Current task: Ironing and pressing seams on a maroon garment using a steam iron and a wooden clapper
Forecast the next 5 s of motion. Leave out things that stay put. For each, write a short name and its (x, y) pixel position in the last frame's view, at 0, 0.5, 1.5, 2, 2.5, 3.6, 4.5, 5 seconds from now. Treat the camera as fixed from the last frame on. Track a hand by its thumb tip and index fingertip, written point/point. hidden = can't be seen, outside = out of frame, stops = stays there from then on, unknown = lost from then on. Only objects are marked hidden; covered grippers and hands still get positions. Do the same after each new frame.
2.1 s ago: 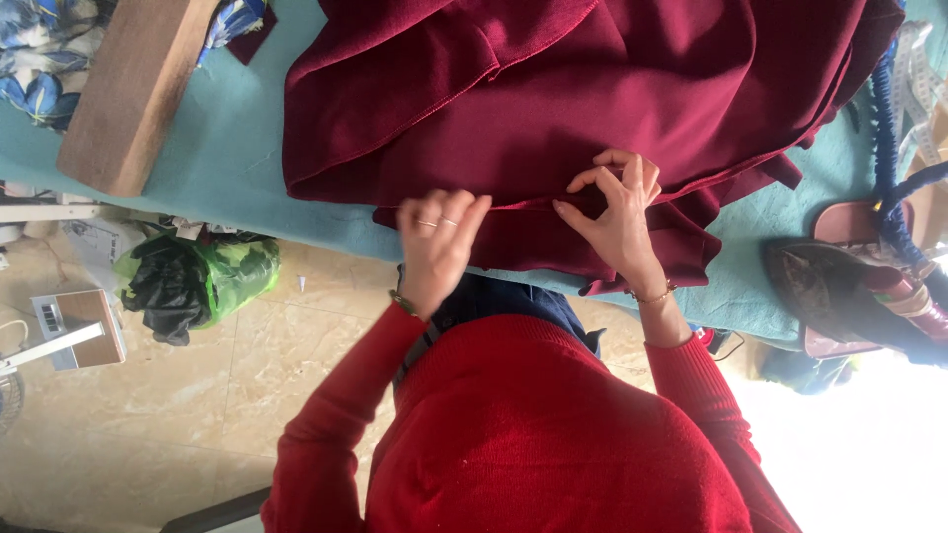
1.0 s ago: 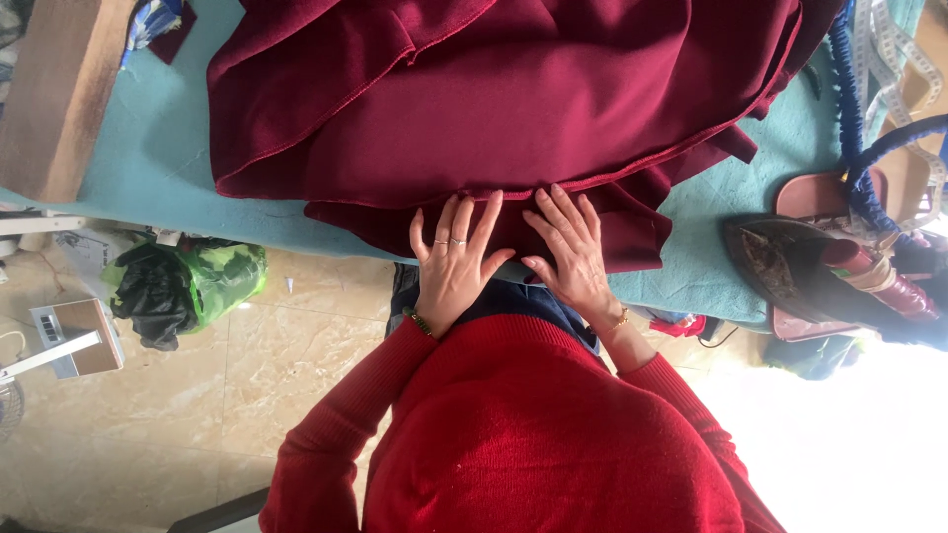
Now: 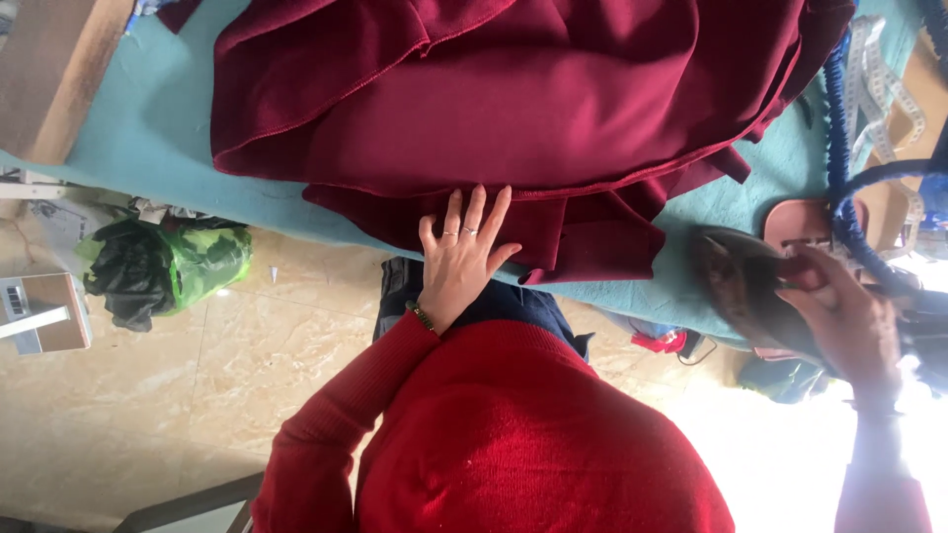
steam iron: (785, 296) (626, 233) (589, 236) (577, 234) (542, 220) (554, 220) (640, 284) (528, 227)
left hand: (520, 242)/(504, 192) (518, 240)/(504, 191) (407, 190)/(422, 188) (435, 177)/(426, 178) (405, 190)/(399, 186) (420, 247)/(421, 209) (449, 229)/(441, 190) (422, 212)/(419, 186)
right hand: (780, 293)/(794, 249) (613, 249)/(636, 208) (584, 258)/(605, 210) (571, 263)/(595, 216) (538, 245)/(556, 197) (549, 238)/(574, 188) (632, 297)/(658, 255) (509, 260)/(533, 202)

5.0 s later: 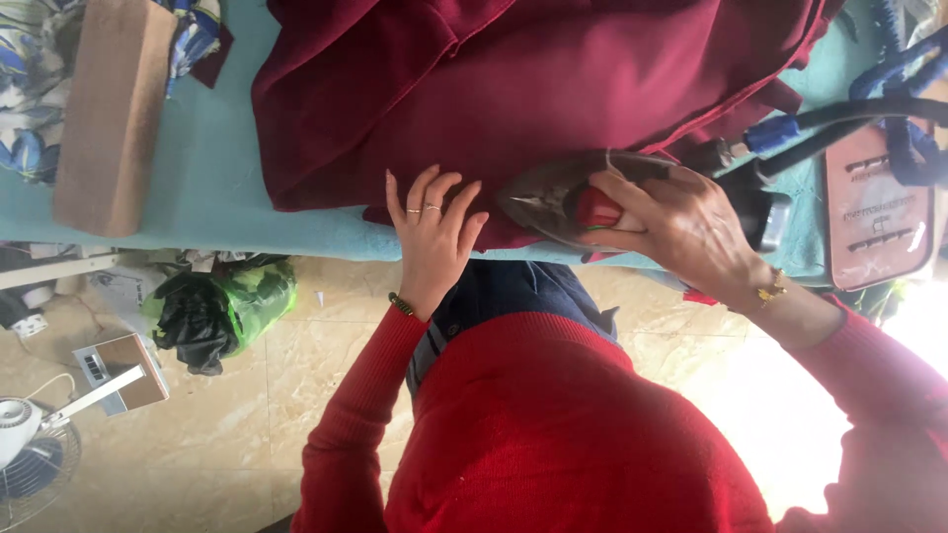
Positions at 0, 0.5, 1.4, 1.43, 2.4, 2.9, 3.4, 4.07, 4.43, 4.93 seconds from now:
maroon garment: (511, 104) (511, 104) (511, 104) (511, 104) (531, 91) (549, 93) (532, 103) (524, 99) stops
steam iron: (607, 203) (627, 194) (885, 210) (891, 209) (925, 212) (925, 212) (925, 212) (871, 208) (679, 210) (586, 198)
left hand: (486, 210)/(477, 185) (430, 196)/(432, 177) (565, 224)/(563, 179) (569, 224)/(568, 178) (385, 154)/(368, 162) (315, 119)/(313, 137) (373, 148)/(372, 139) (556, 228)/(566, 176) (535, 219)/(537, 168) (197, 100)/(124, 57)
right hand: (587, 240)/(603, 177) (606, 222)/(627, 161) (898, 190)/(889, 187) (909, 190)/(903, 187) (768, 56)/(777, 70) (816, 38)/(826, 17) (780, 129)/(814, 111) (840, 192)/(836, 172) (672, 236)/(700, 194) (558, 225)/(595, 179)

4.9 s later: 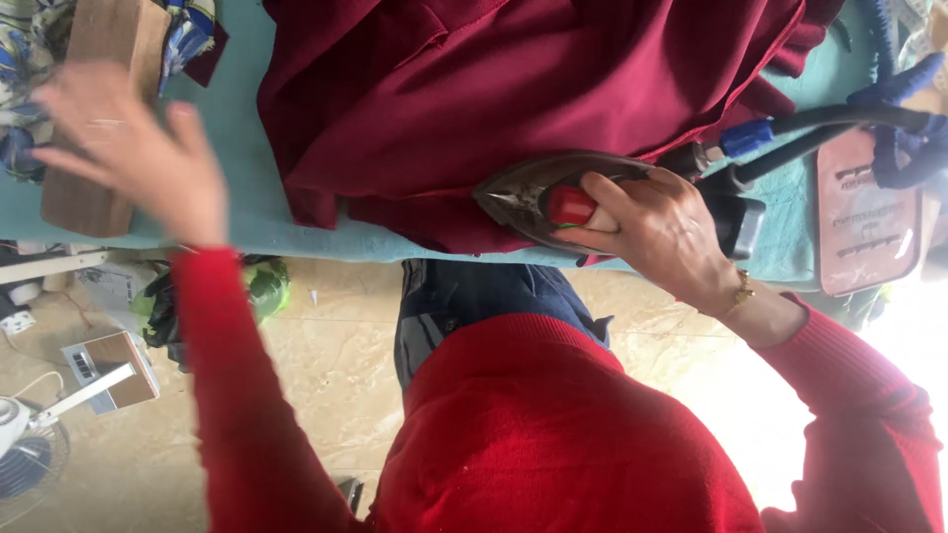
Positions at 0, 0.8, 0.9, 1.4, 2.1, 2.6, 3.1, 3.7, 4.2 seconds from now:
maroon garment: (518, 104) (518, 104) (518, 104) (518, 104) (518, 104) (532, 93) (537, 72) (544, 78) (548, 78)
steam iron: (585, 204) (714, 198) (743, 196) (909, 222) (895, 223) stops
wooden clapper block: (107, 111) (101, 65) (254, 59) (578, 192) (506, 125) (115, 110) (38, 154) stops
left hand: (192, 99)/(117, 55) (177, 97)/(62, 76) (282, 119)/(172, 67) (590, 229)/(612, 149) (499, 185)/(477, 90) (170, 113)/(65, 74) (367, 208)/(338, 146) (452, 88)/(443, 54) (441, 67)/(417, 51)
right hand: (557, 232)/(594, 186) (704, 209)/(737, 171) (735, 206)/(768, 176) (901, 203)/(923, 201) (733, 203)/(738, 175) (638, 168)/(619, 179) (701, 128)/(694, 147) (684, 141)/(660, 158) (626, 165)/(613, 165)

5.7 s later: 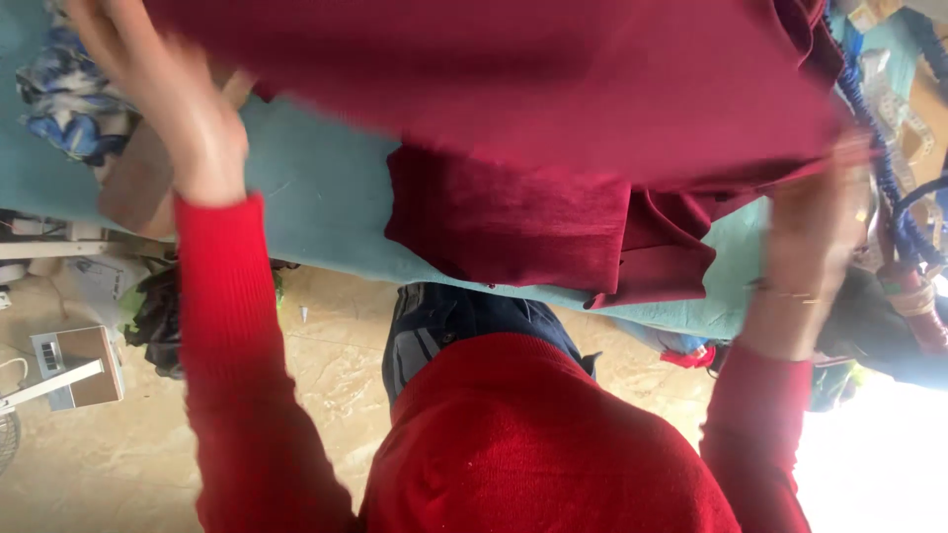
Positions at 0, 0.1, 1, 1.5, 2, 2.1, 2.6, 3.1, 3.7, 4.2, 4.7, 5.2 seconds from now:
maroon garment: (533, 89) (535, 120) (550, 151) (548, 149) (550, 137) stops
large tailor's scissors: hidden hidden hidden hidden hidden hidden hidden hidden hidden outside (821, 13) (938, 12)
right hand: (822, 149)/(830, 141) (748, 172)/(751, 176) (661, 210)/(666, 226) (671, 229)/(666, 240) (607, 265)/(603, 265) (544, 267)/(532, 264) (470, 282)/(469, 296) (468, 336)/(471, 335) (746, 246)/(739, 232) (833, 98)/(820, 105) (798, 116)/(820, 70) (903, 95)/(937, 45)

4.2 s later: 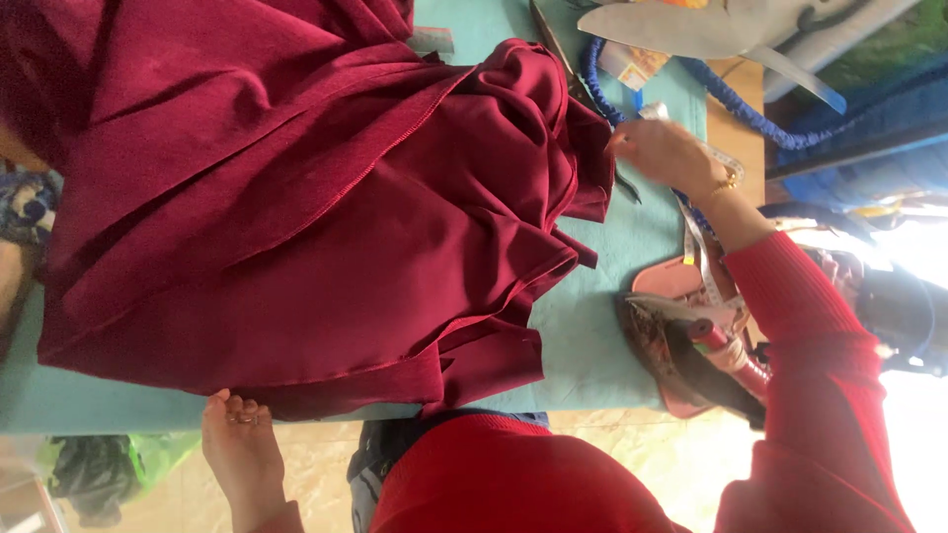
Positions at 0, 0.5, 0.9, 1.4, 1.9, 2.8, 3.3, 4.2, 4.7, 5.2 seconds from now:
maroon garment: (318, 222) (318, 222) (318, 222) (318, 222) (318, 222) (318, 222) (318, 222) (318, 222) (308, 286) (298, 290)
large tailor's scissors: (563, 71) (576, 86) (635, 88) (394, 404) (302, 474) (327, 458) (616, 210) (607, 110) (639, 178) (639, 178)
left hand: (220, 400)/(224, 397) (226, 412)/(228, 409) (226, 414)/(227, 407) (219, 425)/(228, 421) (201, 432)/(203, 431) (212, 431)/(214, 432) outside (175, 398)/(167, 365) (211, 398)/(212, 377) (201, 373)/(204, 373)
right hand: (620, 154)/(614, 160) (601, 172)/(609, 127) (648, 158)/(664, 107) (436, 394)/(408, 413) (339, 477)/(342, 489) (350, 457)/(348, 474) (592, 214)/(592, 219) (598, 179)/(612, 145) (333, 389)/(327, 373) (333, 367)/(337, 366)

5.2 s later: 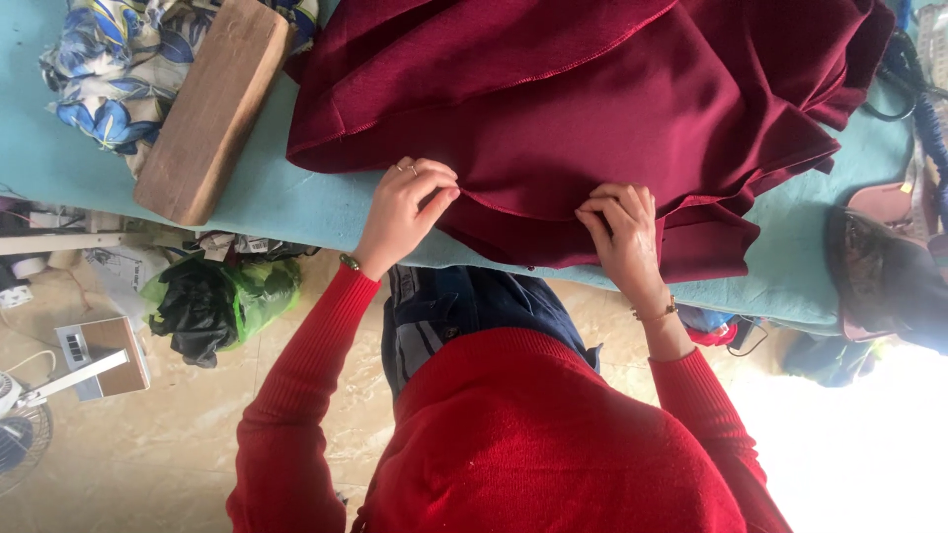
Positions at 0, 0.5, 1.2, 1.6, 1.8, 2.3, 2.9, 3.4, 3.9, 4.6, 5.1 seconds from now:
steam iron: (896, 278) (896, 278) (896, 278) (896, 278) (896, 278) (896, 278) (896, 278) (896, 278) (896, 278) (929, 283) (817, 293)
left hand: (459, 189)/(457, 190) (488, 178)/(458, 172) (583, 261)/(582, 208) (594, 257)/(592, 209) (598, 256)/(594, 206) (581, 216)/(610, 200) (549, 200)/(573, 195) (580, 239)/(588, 202) (601, 261)/(600, 209) (610, 258)/(618, 208) (606, 254)/(617, 212)
right hand: (577, 210)/(581, 210) (576, 190)/(585, 191) (664, 218)/(665, 202) (633, 264)/(644, 216) (634, 253)/(642, 206) (677, 222)/(686, 196) (682, 206)/(674, 195) (657, 240)/(668, 211) (640, 252)/(641, 211) (925, 253)/(941, 243) (829, 276)/(836, 263)

